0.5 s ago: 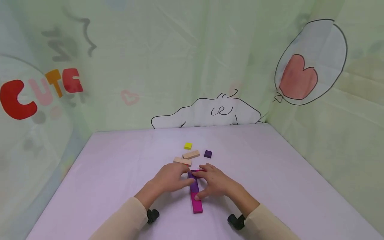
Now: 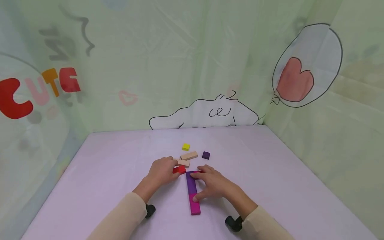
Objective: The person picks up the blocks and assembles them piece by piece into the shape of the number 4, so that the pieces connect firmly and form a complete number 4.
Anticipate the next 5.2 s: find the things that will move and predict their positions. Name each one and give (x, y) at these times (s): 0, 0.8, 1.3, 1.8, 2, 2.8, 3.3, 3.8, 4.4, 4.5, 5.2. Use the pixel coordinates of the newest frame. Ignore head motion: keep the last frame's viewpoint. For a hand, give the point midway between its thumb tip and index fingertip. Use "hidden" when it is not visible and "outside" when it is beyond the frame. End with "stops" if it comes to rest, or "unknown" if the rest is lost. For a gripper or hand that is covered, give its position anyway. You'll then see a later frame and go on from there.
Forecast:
left hand: (188, 171) (184, 173) (184, 175) (186, 176) (187, 176) (187, 177) (187, 176) (189, 178) (193, 184) (196, 185) (200, 189)

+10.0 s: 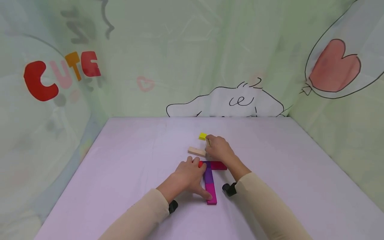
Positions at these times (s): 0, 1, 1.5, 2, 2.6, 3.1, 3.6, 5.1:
plain wooden block: (209, 144) (207, 146) (203, 148) (203, 149) (204, 150) (205, 151) stops
right hand: (217, 143) (215, 145) (212, 146) (211, 147) (210, 149) (209, 150) (209, 150) (216, 144)

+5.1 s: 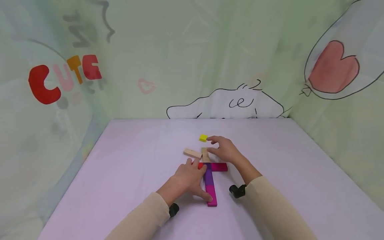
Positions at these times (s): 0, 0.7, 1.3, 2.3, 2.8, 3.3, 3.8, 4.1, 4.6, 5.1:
left hand: (217, 183) (217, 183) (218, 183) (218, 184) (218, 185) (218, 186) (219, 186) (213, 180) (205, 151) (208, 139)
right hand: (216, 145) (215, 171) (213, 177) (212, 178) (212, 180) (212, 180) (212, 181) (212, 181) (212, 182) (211, 184)

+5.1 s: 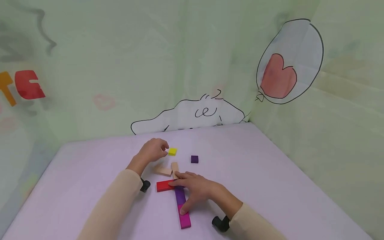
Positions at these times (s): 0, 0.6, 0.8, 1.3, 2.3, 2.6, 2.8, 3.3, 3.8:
small yellow block: (172, 151) (172, 152) (172, 153) (167, 151) (144, 178) (146, 184) (147, 185) (150, 185) (151, 184)
left hand: (177, 151) (180, 153) (181, 152) (174, 151) (152, 180) (155, 184) (157, 185) (159, 185) (160, 185)

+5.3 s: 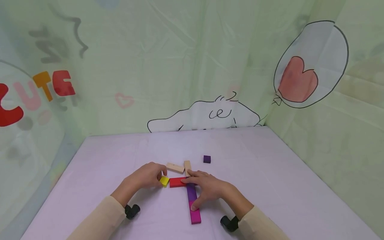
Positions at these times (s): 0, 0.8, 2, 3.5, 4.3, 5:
left hand: (173, 182) (176, 168) (184, 168) (181, 166) stops

